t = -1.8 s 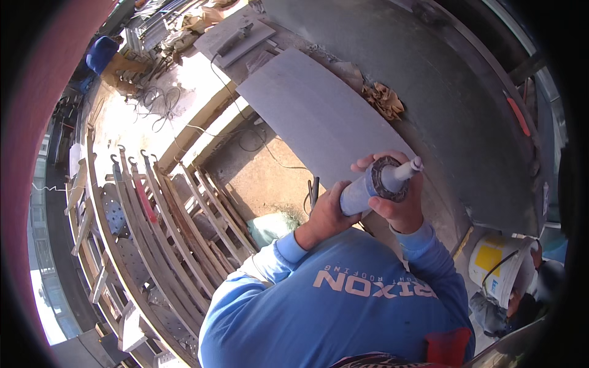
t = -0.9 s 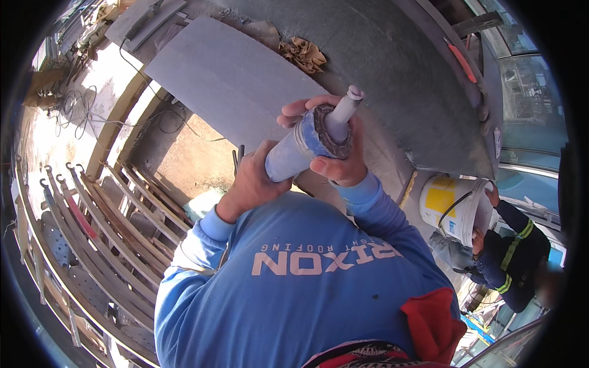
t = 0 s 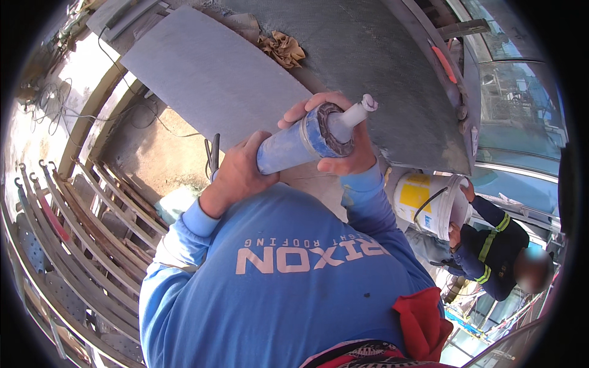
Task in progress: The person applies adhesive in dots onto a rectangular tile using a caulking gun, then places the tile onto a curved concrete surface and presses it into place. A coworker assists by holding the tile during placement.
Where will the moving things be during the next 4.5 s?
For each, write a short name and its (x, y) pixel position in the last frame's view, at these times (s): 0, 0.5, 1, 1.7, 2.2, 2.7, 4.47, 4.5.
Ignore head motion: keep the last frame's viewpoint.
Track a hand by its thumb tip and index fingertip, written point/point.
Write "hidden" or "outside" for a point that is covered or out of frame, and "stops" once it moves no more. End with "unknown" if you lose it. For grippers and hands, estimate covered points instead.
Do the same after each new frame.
left hand: (275, 169)/(273, 139) (277, 171)/(273, 141) (274, 167)/(270, 137) (275, 167)/(271, 137) (275, 168)/(269, 140) (273, 186)/(278, 153) (280, 171)/(273, 143) (280, 166)/(272, 140)
right hand: (317, 172)/(311, 104) (356, 154)/(342, 94) (350, 143)/(351, 115) (320, 164)/(325, 86) (301, 148)/(331, 82) (309, 184)/(317, 86) (298, 149)/(335, 84) (296, 141)/(338, 83)

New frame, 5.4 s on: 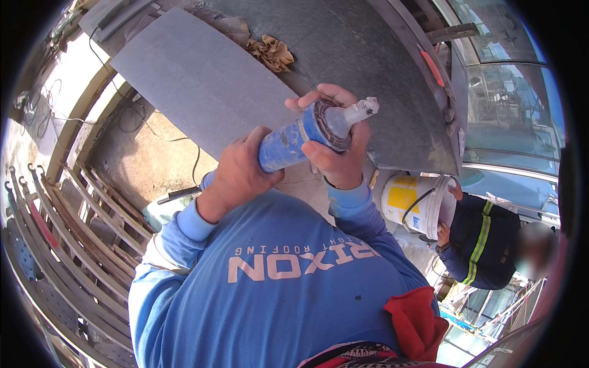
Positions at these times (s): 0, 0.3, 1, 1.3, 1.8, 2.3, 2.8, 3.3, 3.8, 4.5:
blue caulking gun: (284, 148) (279, 145) (276, 139) (275, 143) (263, 161) (257, 134) (248, 94) (236, 37) (213, 0) (240, 47)
left hand: (278, 167)/(273, 140) (277, 163)/(269, 135) (276, 160)/(265, 135) (276, 165)/(267, 140) (255, 179)/(258, 155) (284, 191)/(291, 173) (293, 200)/(300, 184) outside unknown
right hand: (301, 146)/(325, 86) (288, 134)/(325, 88) (281, 139)/(316, 83) (287, 155)/(304, 69) (261, 172)/(257, 104) (271, 83)/(290, 86) (313, 121)/(316, 125) (242, 222)/(249, 207) (211, 195)/(218, 178) (248, 185)/(274, 166)

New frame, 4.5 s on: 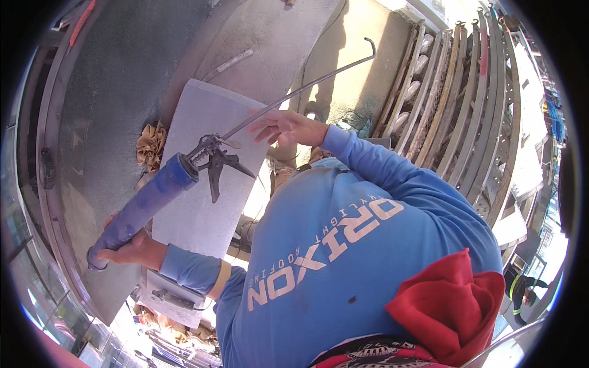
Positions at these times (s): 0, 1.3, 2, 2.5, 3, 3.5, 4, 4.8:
blue caulking gun: (158, 191) (165, 185) (179, 187) (183, 197) (244, 134) (278, 79) (268, 82) (263, 80)
left hand: (97, 257)/(104, 223) (136, 241)/(140, 220) (131, 227)/(134, 208) (150, 237)/(148, 213) (179, 162)/(191, 144) (208, 93)/(221, 85) (214, 82)/(226, 81) (205, 88)/(224, 79)
right hand: (278, 138)/(254, 109) outside (240, 170)/(191, 154) (217, 170)/(217, 178) (332, 138)/(307, 134) (352, 104)/(343, 98) (342, 109)/(341, 102) (339, 110)/(341, 100)

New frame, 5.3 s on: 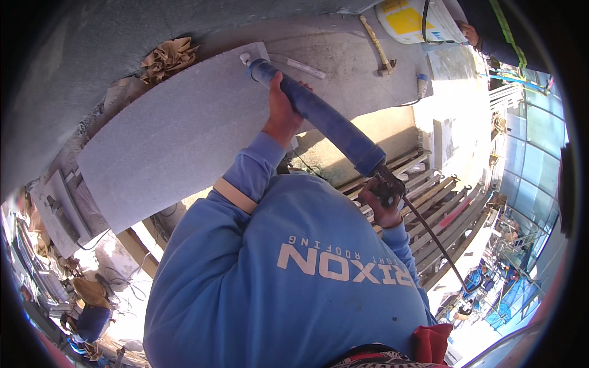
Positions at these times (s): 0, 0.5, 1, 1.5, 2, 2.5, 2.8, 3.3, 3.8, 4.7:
blue caulking gun: (329, 123) (330, 121) (334, 123) (336, 122) (334, 122) (336, 122) (336, 121) (337, 121) (340, 128) (351, 146)
left hand: (277, 74)/(297, 83) (277, 74)/(298, 83) (281, 73)/(302, 83) (281, 75)/(300, 82) (277, 74)/(300, 82) (276, 75)/(304, 84) (276, 74)/(304, 82) (275, 73)/(304, 82) (278, 77)/(306, 87) (313, 104)/(321, 110)
right hand: (363, 194)/(366, 192) (363, 193)/(368, 186) (364, 198)/(372, 184) (368, 199)/(375, 179) (368, 192)/(374, 185) (375, 188)/(379, 194) (378, 194)/(380, 185) (378, 193)/(384, 190) (386, 203)/(382, 186) (392, 217)/(390, 202)

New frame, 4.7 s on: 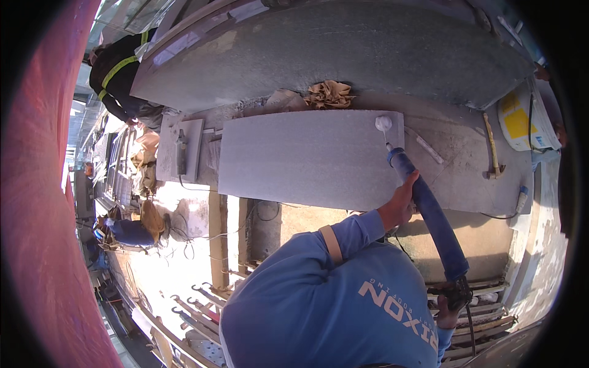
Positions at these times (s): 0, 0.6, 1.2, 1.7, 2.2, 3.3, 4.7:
blue caulking gun: (434, 219) (432, 243) (433, 234) (437, 231) (438, 224) (447, 223) (440, 250)
left hand: (417, 172)/(423, 182) (410, 196)/(415, 203) (409, 187)/(414, 193) (410, 185)/(416, 190) (411, 180)/(419, 187) (417, 180)/(425, 188) (412, 212)/(421, 220)
right hand: (441, 297)/(446, 284) (442, 308)/(444, 302) (444, 298)/(448, 291) (451, 294)/(455, 288) (459, 294)/(458, 284) (470, 289)/(471, 280) (471, 309)/(472, 299)

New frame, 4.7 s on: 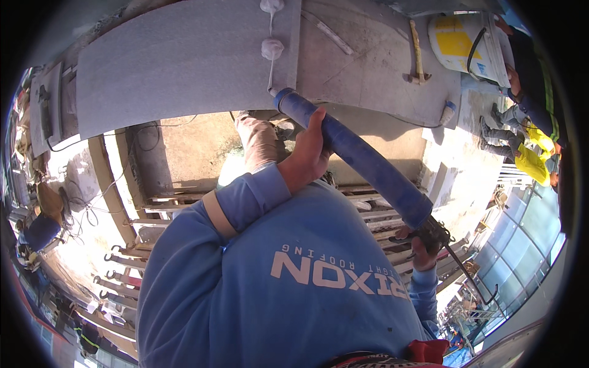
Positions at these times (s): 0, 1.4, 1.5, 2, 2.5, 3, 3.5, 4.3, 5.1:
blue caulking gun: (364, 161) (368, 164) (369, 162) (369, 156) (294, 106) (265, 131) (233, 142) (219, 148) (218, 150)
left hand: (320, 109)/(332, 121) (324, 112)/(335, 122) (323, 109)/(334, 119) (321, 104)/(333, 116) (237, 52)/(254, 63) (230, 63)/(249, 78) (209, 66)/(229, 84) (205, 70)/(226, 89) (206, 70)/(226, 89)
right hand: (416, 238)/(412, 223) (422, 241)/(420, 222) (419, 237)/(420, 218) (427, 241)/(417, 214) (353, 200)/(349, 179) (297, 235)/(309, 221) (244, 260)/(262, 240) (210, 255)/(222, 254) (215, 253)/(226, 258)

